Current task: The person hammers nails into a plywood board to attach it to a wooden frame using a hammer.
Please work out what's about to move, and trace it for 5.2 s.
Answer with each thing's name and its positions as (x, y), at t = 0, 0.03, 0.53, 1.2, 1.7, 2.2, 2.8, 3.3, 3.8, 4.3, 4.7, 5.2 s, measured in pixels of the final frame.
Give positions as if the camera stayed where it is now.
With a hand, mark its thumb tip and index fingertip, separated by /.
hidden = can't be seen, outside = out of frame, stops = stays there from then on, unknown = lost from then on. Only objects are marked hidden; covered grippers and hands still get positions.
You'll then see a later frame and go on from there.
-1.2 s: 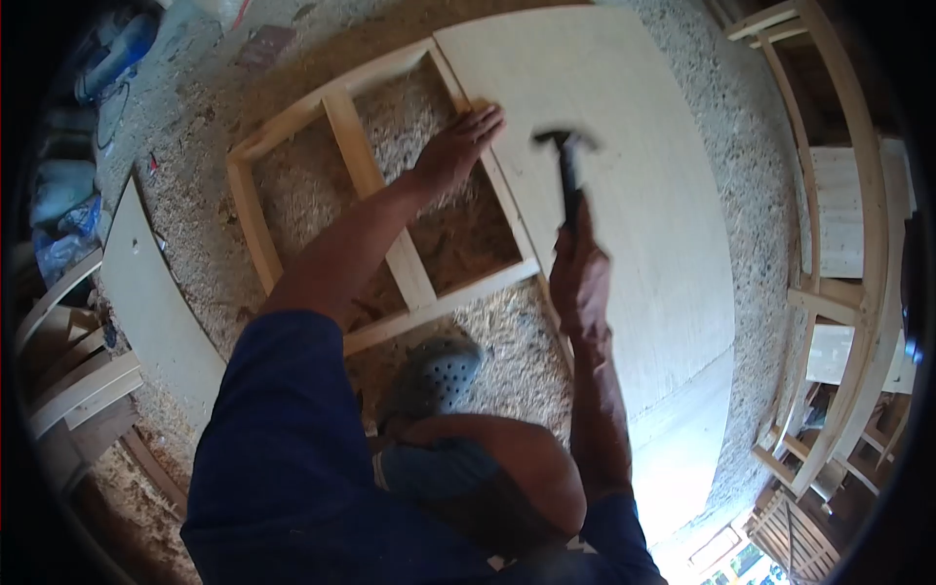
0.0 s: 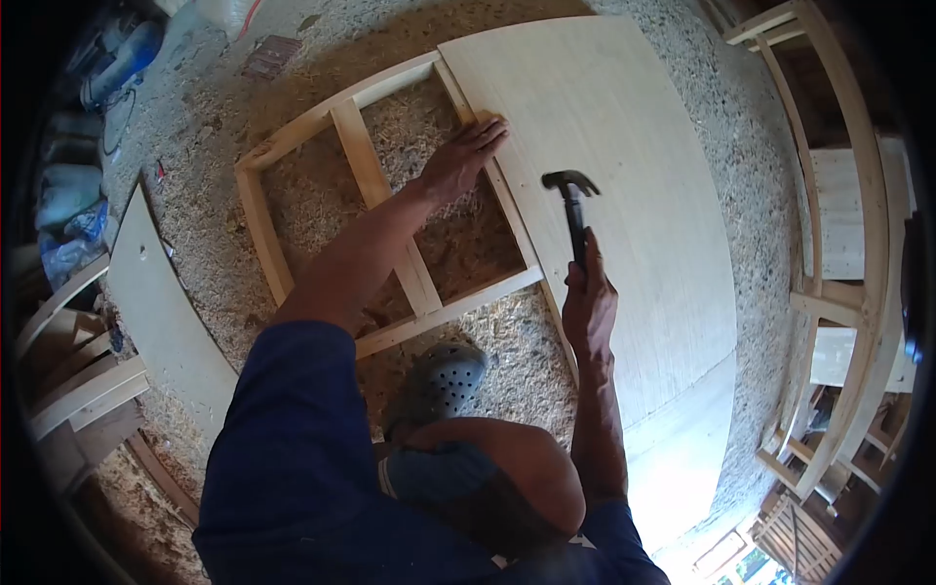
claw hammer with red and black handle: (578, 234) (586, 237) (625, 374) stops
black plastic bag of nails: hidden hidden hidden (544, 545) (534, 528) (647, 528) (699, 415) (683, 398) (683, 397) (682, 401) (690, 397) (690, 397)
left hand: (472, 152)/(506, 125) (474, 155)/(507, 128) (506, 187)/(491, 186) (504, 171)/(490, 158) (499, 190)/(483, 185) (429, 201)/(423, 192) (471, 198)/(467, 188) (551, 278)/(552, 266) (576, 312)/(577, 304) (583, 358)/(584, 348) (633, 403)/(642, 385) (480, 106)/(480, 100)
right hand: (574, 266)/(589, 231) (579, 272)/(596, 238) (630, 420)/(649, 400) (537, 555)/(542, 556) (540, 532)/(546, 536) (661, 551)/(663, 543) (708, 438)/(710, 429) (699, 391)/(696, 386) (684, 391)/(685, 382) (681, 406)/(680, 403) (641, 396)/(646, 387) (618, 394)/(633, 378)

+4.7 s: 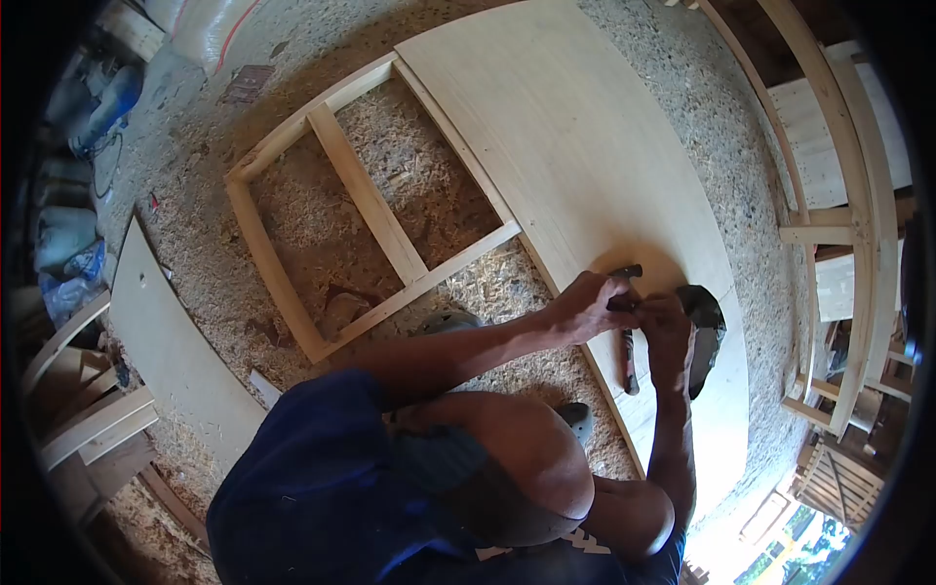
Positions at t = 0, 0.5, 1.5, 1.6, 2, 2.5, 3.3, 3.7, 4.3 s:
claw hammer with red and black handle: (627, 333) (627, 325) (486, 51) (478, 43) (464, 71) (507, 1) (457, 68) (474, 70) (483, 112)
left hand: (630, 323)/(635, 302) (436, 86)/(435, 82) (433, 81)/(433, 75) (435, 81)/(433, 75) (435, 82)/(432, 76) (420, 75)/(416, 67) (427, 59)/(417, 66) (426, 54)/(417, 63) (427, 62)/(418, 70)
right hand: (638, 317)/(641, 307) (621, 339)/(632, 321) (482, 70)/(479, 19) (473, 68)/(473, 14) (469, 95)/(464, 50) (479, 38)/outside (460, 89)/(466, 55) (474, 93)/(482, 64) (490, 130)/(494, 101)

